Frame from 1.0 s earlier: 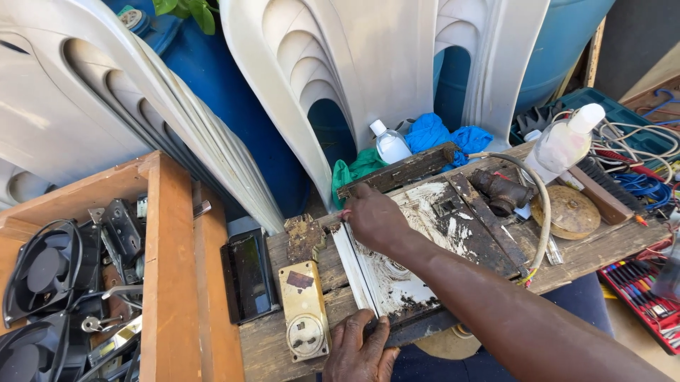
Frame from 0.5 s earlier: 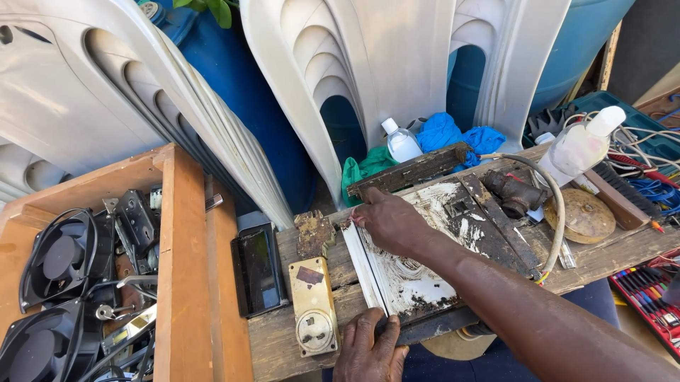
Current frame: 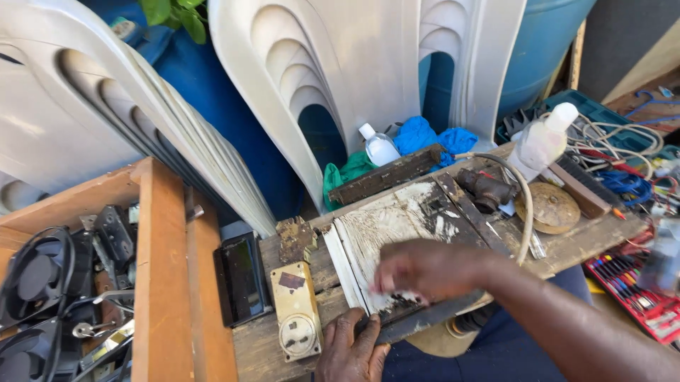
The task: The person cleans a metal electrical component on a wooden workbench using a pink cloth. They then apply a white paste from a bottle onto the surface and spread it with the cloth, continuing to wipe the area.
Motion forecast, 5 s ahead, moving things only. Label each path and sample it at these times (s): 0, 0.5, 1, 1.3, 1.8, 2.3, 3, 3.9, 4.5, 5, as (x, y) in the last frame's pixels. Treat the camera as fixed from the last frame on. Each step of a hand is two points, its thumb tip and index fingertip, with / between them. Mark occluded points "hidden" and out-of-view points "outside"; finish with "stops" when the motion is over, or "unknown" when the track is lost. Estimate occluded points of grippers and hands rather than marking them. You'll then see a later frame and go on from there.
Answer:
pink cloth: (382, 284) (437, 237) (458, 210) (425, 186) (434, 196) (437, 197) (433, 202) (380, 320) (461, 264) (388, 301)
left hand: (385, 345)/(374, 317) (385, 345)/(375, 315) (388, 347)/(377, 316) (387, 346)/(376, 317) (387, 349)/(375, 318) (384, 345)/(373, 317) (386, 345)/(374, 317) (383, 342)/(365, 337) (385, 348)/(357, 311) (386, 342)/(340, 303)
right hand: (377, 276)/(377, 287) (428, 215)/(415, 214) (444, 190)/(442, 204) (422, 176)/(418, 179) (451, 193)/(447, 199) (455, 206)/(467, 215) (446, 210)/(445, 207) (398, 330)/(388, 327) (460, 273)/(464, 269) (407, 333)/(380, 303)

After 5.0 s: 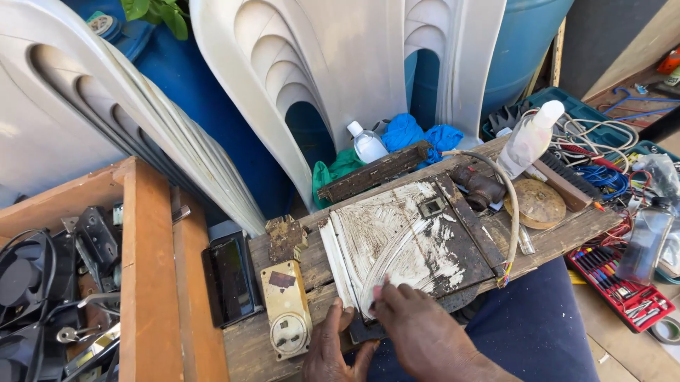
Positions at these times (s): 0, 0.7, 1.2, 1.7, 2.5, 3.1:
pink cloth: (379, 298) (452, 270) (436, 243) (426, 258) (427, 239) (369, 305)
right hand: (399, 330)/(372, 301) (456, 247)/(440, 241) (440, 254)/(438, 251) (426, 265)/(419, 266) (429, 243)/(421, 243) (375, 290)/(367, 305)

